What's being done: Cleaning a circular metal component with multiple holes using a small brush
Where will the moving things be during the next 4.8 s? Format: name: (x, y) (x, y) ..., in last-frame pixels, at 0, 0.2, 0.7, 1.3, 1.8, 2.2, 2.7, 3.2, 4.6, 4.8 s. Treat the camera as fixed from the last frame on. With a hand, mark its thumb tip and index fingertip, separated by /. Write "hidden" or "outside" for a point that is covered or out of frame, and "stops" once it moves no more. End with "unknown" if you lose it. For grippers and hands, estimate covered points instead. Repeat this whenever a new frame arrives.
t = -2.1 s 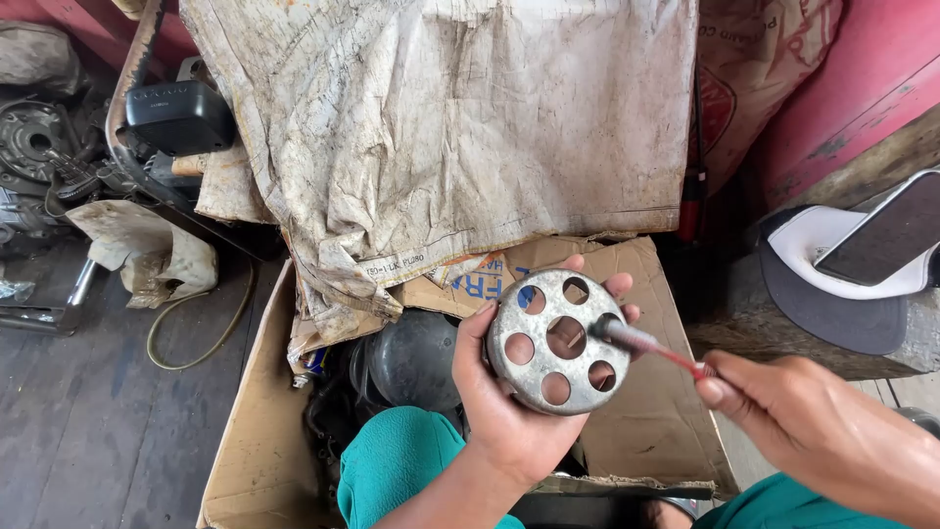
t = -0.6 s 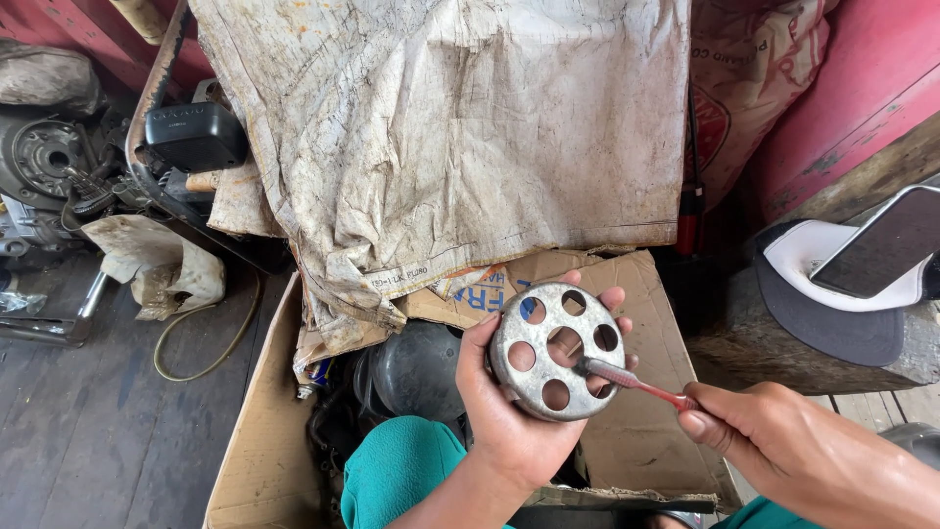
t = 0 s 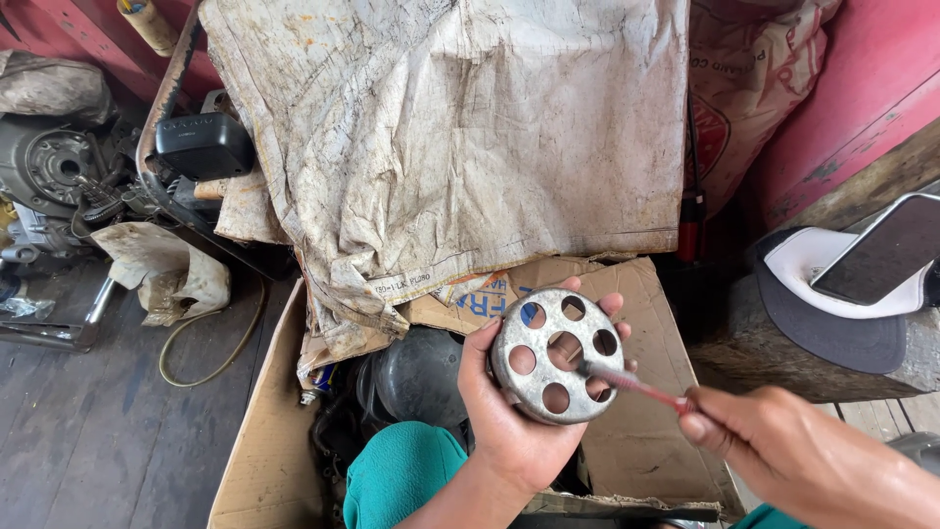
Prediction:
red toothbrush: (658, 394) (669, 363) (656, 404) (651, 401) (666, 372) (665, 375) (661, 410) (747, 322) (662, 373) (627, 435)
right hand: (683, 429)/(712, 448) (697, 399)/(733, 422) (680, 435)/(715, 458) (678, 435)/(701, 454) (695, 402)/(738, 429) (691, 406)/(721, 430) (683, 439)/(714, 455) (771, 340)/(766, 348) (696, 390)/(744, 425) (665, 445)/(709, 467)

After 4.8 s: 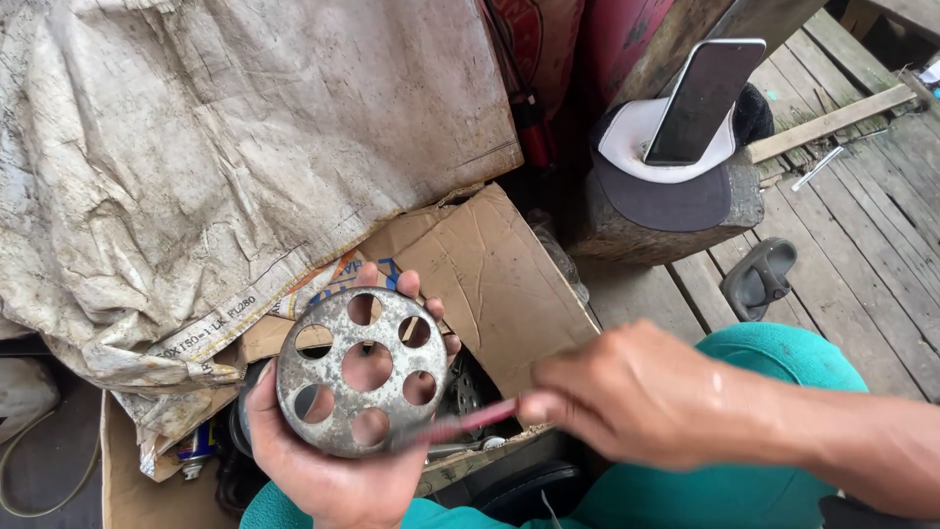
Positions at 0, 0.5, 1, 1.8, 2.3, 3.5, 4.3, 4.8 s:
red toothbrush: (489, 414) (497, 362) (497, 322) (471, 419) (489, 350) (488, 318) (483, 383) (499, 358)
right hand: (523, 414)/(575, 409) (522, 367)/(573, 373) (529, 324)/(581, 335) (505, 418)/(549, 420) (517, 357)/(567, 366) (527, 325)/(581, 345) (521, 379)/(582, 386) (532, 362)/(591, 377)

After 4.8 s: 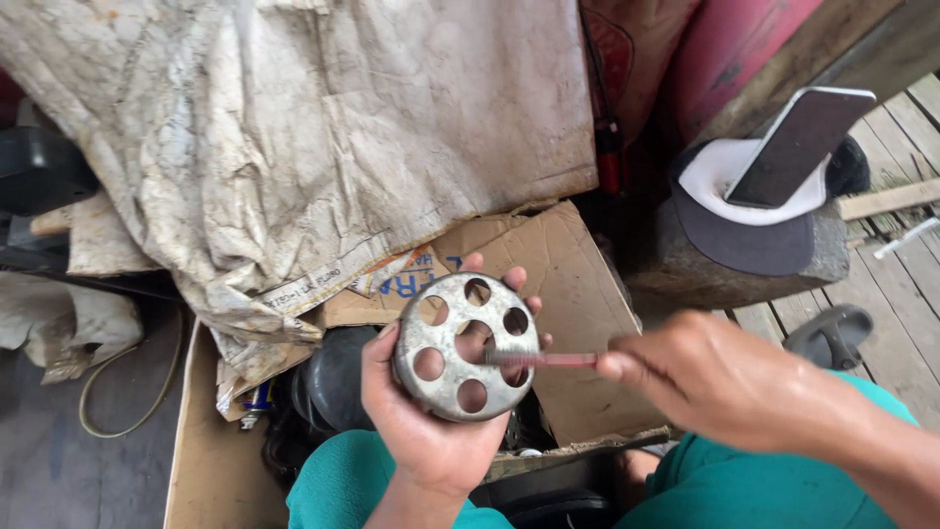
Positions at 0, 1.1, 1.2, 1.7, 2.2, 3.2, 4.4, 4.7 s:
round metal clutch bell with holes: (467, 345) (466, 348) (464, 343) (467, 362) (446, 363) (482, 367) (459, 367) (456, 367)
red toothbrush: (567, 360) (576, 332) (574, 336) (596, 301) (620, 313) (593, 313) outside (874, 85)
left hand: (393, 325)/(475, 263) (394, 325)/(472, 265) (390, 325)/(470, 263) (386, 351)/(479, 255) (364, 365)/(459, 246) (496, 406)/(458, 272) (379, 349)/(474, 268) (374, 352)/(470, 267)
right hand: (600, 369)/(657, 394) (616, 347)/(672, 368) (609, 352)/(665, 373) (628, 312)/(664, 352) (652, 321)/(688, 349) (620, 325)/(642, 327) (823, 92)/(910, 78) (776, 112)/(896, 108)

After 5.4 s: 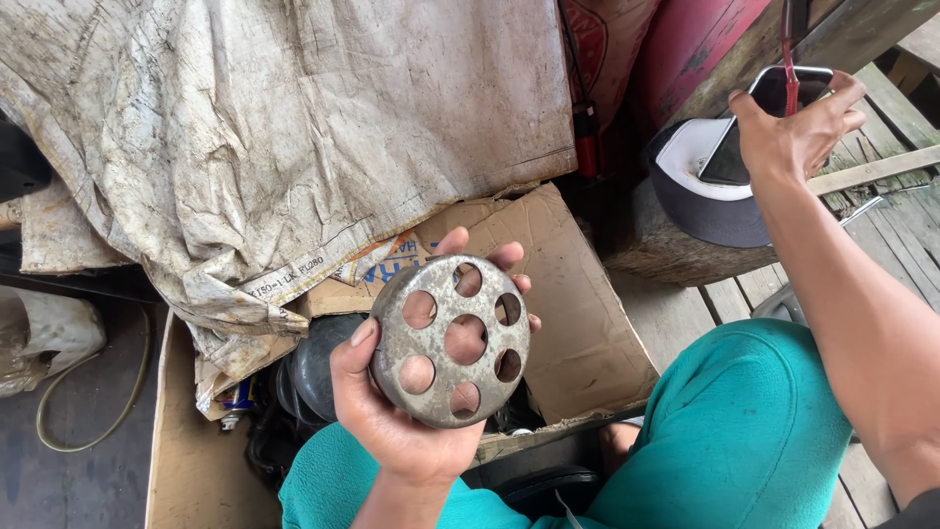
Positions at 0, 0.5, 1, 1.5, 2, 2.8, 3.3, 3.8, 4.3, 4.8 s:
round metal clutch bell with holes: (451, 339) (451, 340) (449, 333) (430, 322) (422, 326) (419, 324) (422, 323) stops
red toothbrush: (789, 66) (787, 64) (818, 28) (514, 381) (511, 340) (521, 323) (511, 341) (521, 293) (516, 361) (534, 293)
left hand: (366, 328)/(460, 240) (367, 326)/(463, 240) (366, 321)/(460, 239) (348, 307)/(436, 228) (338, 309)/(426, 231) (332, 311)/(418, 234) (336, 310)/(421, 233) (334, 311)/(423, 238) (336, 306)/(421, 236) (341, 307)/(425, 243)
right hand: (736, 99)/(831, 83) (735, 100)/(828, 84) (755, 64)/(864, 43) (570, 385)/(553, 378) (550, 345)/(546, 351) (554, 332)/(558, 349) (552, 349)/(553, 357) (560, 307)/(555, 321) (552, 363)/(554, 378) (573, 303)/(576, 315)

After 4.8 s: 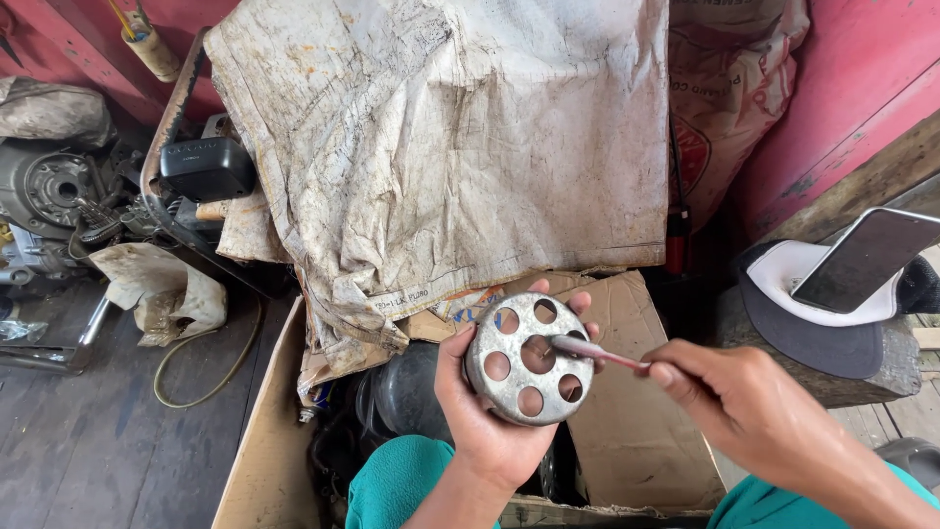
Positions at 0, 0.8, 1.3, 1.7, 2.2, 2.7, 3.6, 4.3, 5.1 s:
red toothbrush: (618, 359) (601, 405) (621, 347) (617, 355) (598, 417) (622, 349) (600, 409) (600, 402) (619, 346)
right hand: (655, 375)/(654, 389) (638, 415)/(653, 441) (658, 367)/(648, 383) (652, 375)/(642, 395) (634, 427)/(644, 450) (661, 365)/(646, 389) (639, 421)/(649, 444) (636, 409)/(648, 435) (653, 365)/(641, 386)

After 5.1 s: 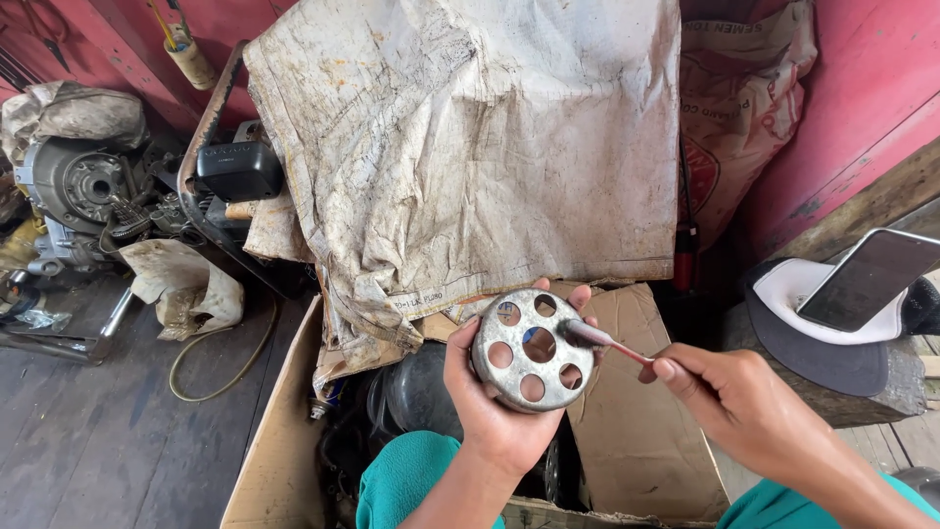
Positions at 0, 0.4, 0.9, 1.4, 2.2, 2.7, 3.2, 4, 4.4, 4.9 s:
red toothbrush: (627, 351) (615, 377) (614, 374) (620, 372) (605, 408) (626, 356) (605, 400) (607, 390) (617, 381) (624, 372)
right hand: (659, 369)/(647, 391) (646, 396)/(634, 416) (650, 390)/(636, 412) (650, 389)/(638, 409) (640, 419)/(637, 438) (660, 372)/(646, 391) (642, 406)/(631, 425) (644, 405)/(634, 421) (651, 396)/(641, 413) (657, 389)/(645, 407)

